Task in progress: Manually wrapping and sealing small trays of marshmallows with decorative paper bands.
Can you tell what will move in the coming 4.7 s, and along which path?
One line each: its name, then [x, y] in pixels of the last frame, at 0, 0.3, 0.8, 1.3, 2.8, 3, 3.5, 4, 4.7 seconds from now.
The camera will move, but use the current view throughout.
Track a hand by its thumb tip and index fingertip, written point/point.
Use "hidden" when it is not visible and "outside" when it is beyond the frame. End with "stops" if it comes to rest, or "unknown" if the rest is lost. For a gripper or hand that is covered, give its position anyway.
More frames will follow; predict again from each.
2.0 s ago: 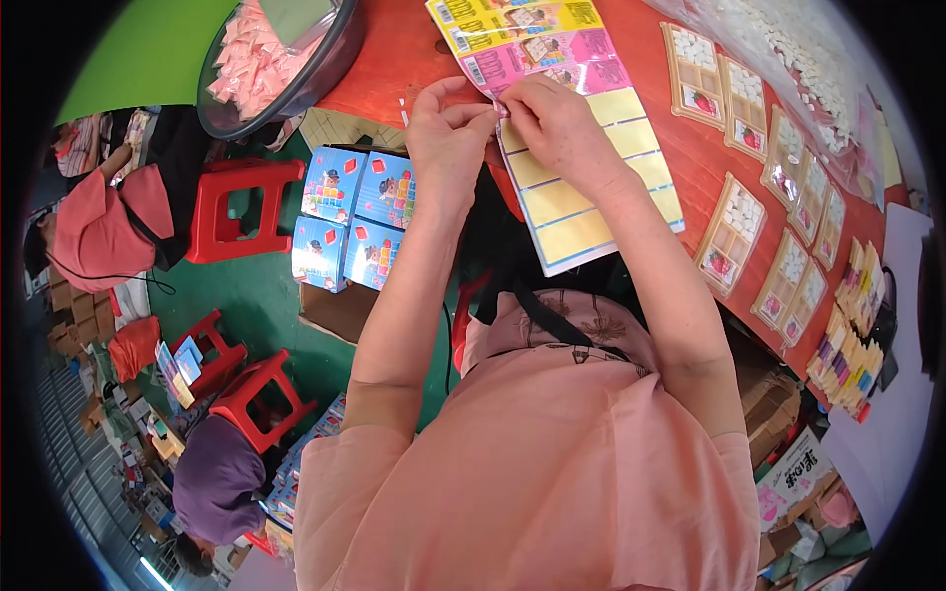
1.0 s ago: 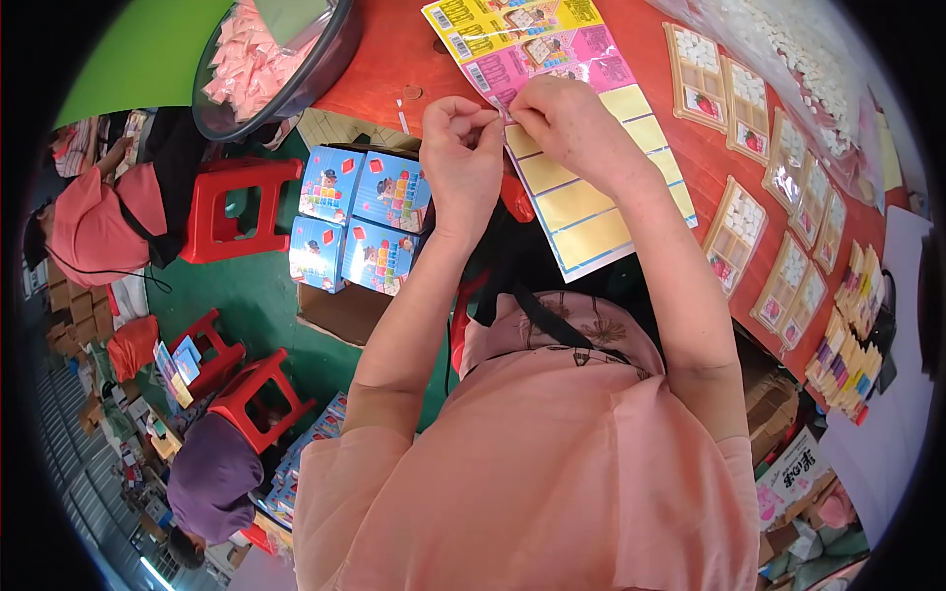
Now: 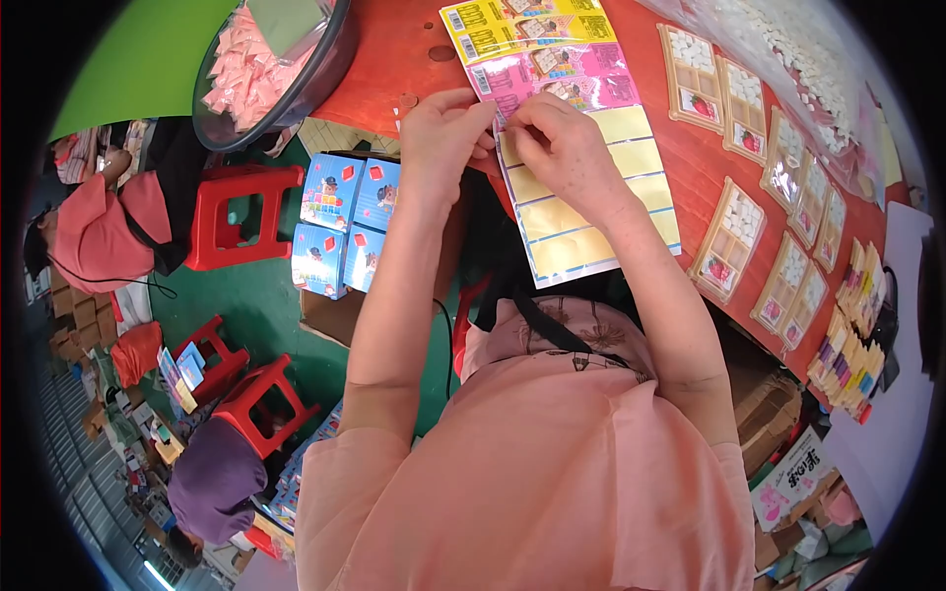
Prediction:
yellow label backing sheet: [569, 130] [569, 130] [566, 115] [567, 116] [562, 111] [563, 112] [564, 113] [566, 112] [529, 96]
pink paper band: [569, 95] [569, 91] [555, 83] [551, 82] [550, 78] [552, 79] [557, 79] [564, 76] [736, 246]
left hand: [487, 102]/[471, 93] [482, 111]/[489, 114] [488, 131]/[497, 131] [488, 136]/[495, 138] [485, 132]/[494, 128] [486, 131]/[495, 128] [495, 128]/[497, 123] [487, 112]/[494, 110] [495, 40]/[479, 30]
right hand: [519, 128]/[520, 123] [513, 117]/[513, 113] [502, 131]/[504, 131] [502, 131]/[505, 130] [511, 127]/[515, 134] [499, 122]/[507, 129] [515, 122]/[506, 114] [524, 114]/[523, 106] [805, 214]/[814, 217]

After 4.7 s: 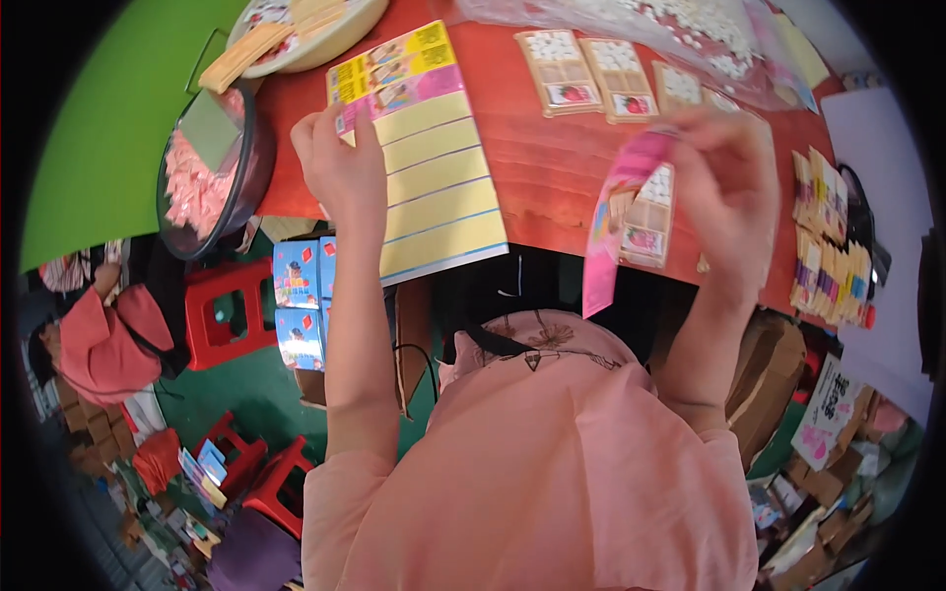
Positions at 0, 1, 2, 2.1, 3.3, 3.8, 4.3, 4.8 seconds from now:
pink paper band: [610, 210] [648, 205] [632, 213] [631, 214] [632, 195] [626, 198] [624, 201] [624, 247]
small marshmallow tray: [647, 216] [647, 216] [647, 216] [647, 216] [647, 216] [647, 216] [634, 205] [634, 245]
left hand: [369, 114]/[356, 109] [605, 216]/[599, 217] [595, 202]/[583, 196] [594, 205]/[583, 197] [603, 193]/[583, 183] [624, 267]/[631, 241] [625, 275]/[637, 244] [611, 306]/[631, 290]
right hand: [674, 147]/[682, 144] [702, 208]/[700, 185] [675, 227]/[671, 207] [673, 232]/[667, 210] [672, 215]/[661, 194] [669, 220]/[658, 199] [649, 214]/[667, 194] [649, 262]/[672, 239]

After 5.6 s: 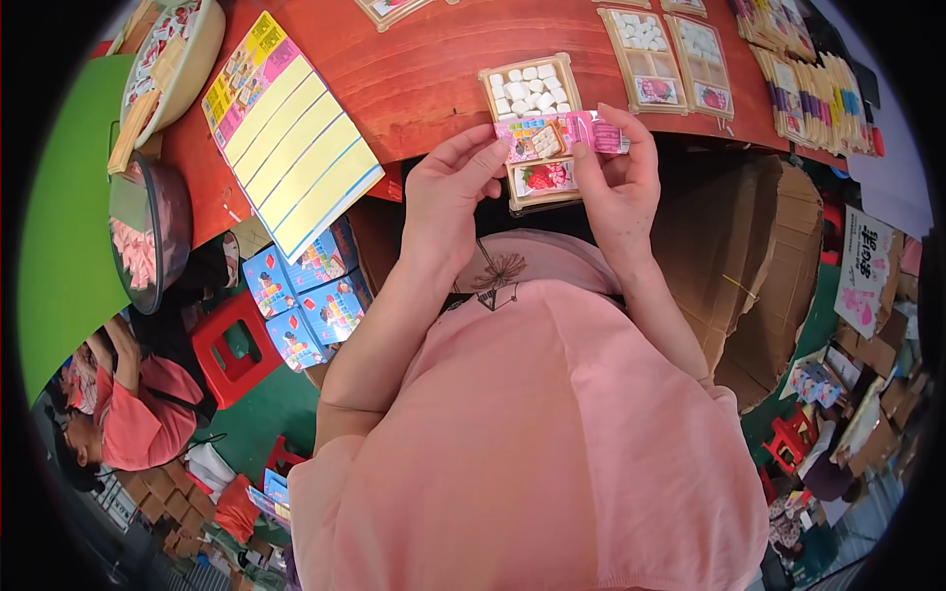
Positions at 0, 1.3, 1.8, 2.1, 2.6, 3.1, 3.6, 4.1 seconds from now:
pink paper band: [544, 139] [539, 200] [556, 228] [565, 221] [581, 131] [791, 114] [793, 100] [790, 87]
small marshmallow tray: [538, 133] [529, 225] [563, 250] [578, 239] [582, 99] [796, 98] [791, 90] [789, 84]
left hand: [499, 142]/[494, 128] [502, 219]/[528, 202] [528, 245]/[556, 230] [532, 233]/[565, 213] [564, 134]/[562, 114] [702, 123]/[690, 77] [615, 138]/[624, 129] [586, 136]/[599, 128]
right hand: [574, 146]/[600, 106] [606, 201]/[579, 194] [562, 231]/[561, 222] [558, 208]/[561, 194] [615, 127]/[621, 99] [776, 116]/[808, 110] [776, 137]/[800, 109] [786, 141]/[794, 130]

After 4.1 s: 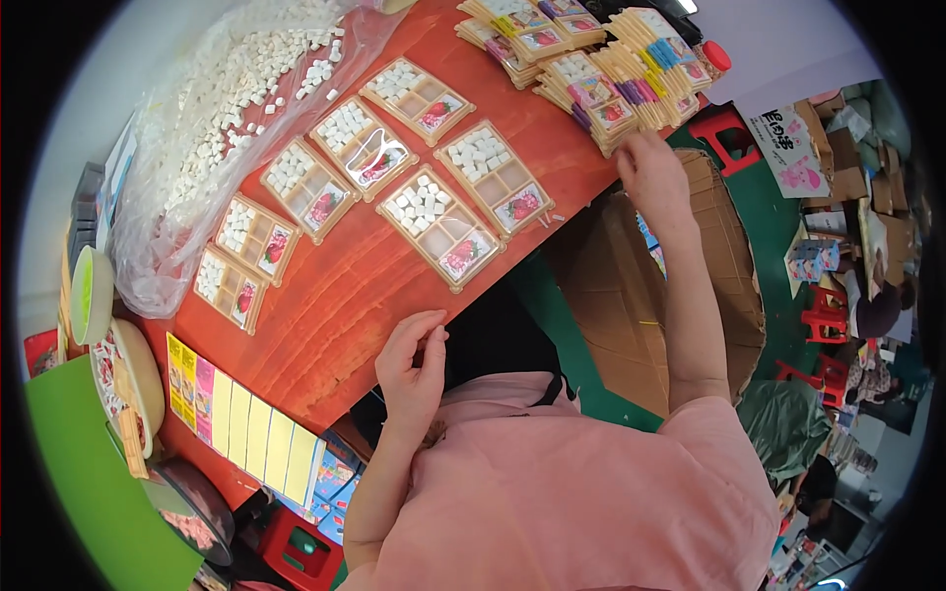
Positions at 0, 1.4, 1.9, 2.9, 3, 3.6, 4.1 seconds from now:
yellow label backing sheet: [239, 421] [239, 421] [239, 421] [281, 433] [282, 430] [308, 430] [303, 440]
pink paper band: [204, 399] [204, 399] [204, 399] [204, 399] [204, 399] [204, 399] [271, 416]
left hand: [437, 330]/[443, 316] [437, 303]/[432, 289] [261, 453]/[245, 454] [262, 445]/[247, 449] [259, 446]/[244, 452] [287, 459]/[290, 449] [289, 459]/[290, 455]
right hand: [627, 151]/[629, 132] [435, 231]/[443, 196] [397, 257]/[396, 212] [312, 450]/[279, 429] [292, 445]/[261, 422] [296, 441]/[269, 431] [280, 457]/[270, 456]

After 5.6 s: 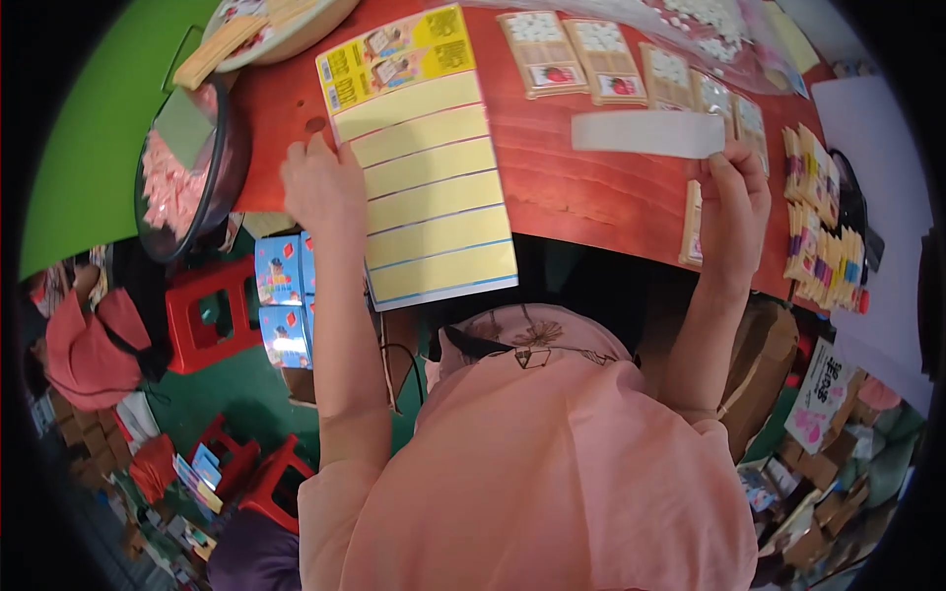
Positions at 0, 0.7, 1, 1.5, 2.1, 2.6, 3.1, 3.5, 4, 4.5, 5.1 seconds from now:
pink paper band: [647, 133] [698, 237] [694, 259] [604, 184] [677, 202] [671, 214] [658, 217] [626, 241] [621, 281] [652, 301] [692, 308]
small marshmallow tray: [698, 225] [698, 225] [698, 225] [670, 193] [652, 210] [652, 210] [652, 210] [623, 233] [614, 256] [662, 282] [676, 342]
left hand: [328, 145]/[318, 145] [667, 208]/[676, 223] [652, 207]/[669, 227] [527, 157]/[555, 158] [607, 170]/[619, 175] [621, 206]/[606, 190] [611, 215]/[600, 184] [558, 268]/[523, 249] [600, 280]/[604, 267] [636, 303]/[636, 289] [653, 313]/[669, 287]
right hand: [712, 159]/[711, 152] [715, 264]/[726, 231] [732, 255]/[740, 242] [652, 196]/[674, 171] [730, 221]/[724, 184] [701, 216]/[724, 188] [679, 229]/[676, 207] [646, 259]/[640, 236] [642, 272]/[642, 257] [666, 292]/[663, 274] [673, 330]/[682, 315]

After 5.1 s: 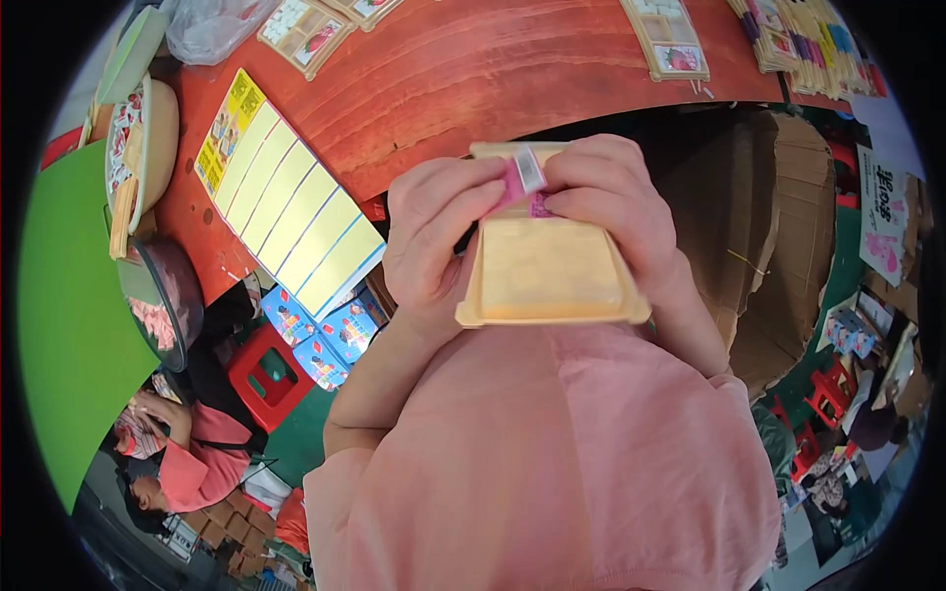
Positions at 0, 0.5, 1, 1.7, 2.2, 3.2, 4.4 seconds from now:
yellow label backing sheet: [284, 195] [284, 195] [284, 195] [284, 195] [284, 195] [325, 210] [301, 239]
pink paper band: [528, 189] [624, 130] [680, 99] [750, 24] [773, 14] stops
yellow paper band: [235, 140] [235, 140] [235, 140] [235, 140] [235, 140] [235, 140] [271, 165]
small marshmallow tray: [547, 244] [574, 178] [665, 56] [740, 0] [771, 10] stops
left hand: [519, 213]/[493, 177] [571, 203]/[579, 173] [652, 78]/[628, 38] [658, 61]/[648, 32] [439, 146]/[440, 127] [315, 255]/[321, 263] [282, 246]/[271, 237]
right hand: [563, 221]/[553, 197] [601, 188]/[578, 145] [677, 88]/[690, 40] [727, 42]/[747, 10] [693, 25]/outside [323, 207]/[292, 178] [294, 230]/[282, 227]

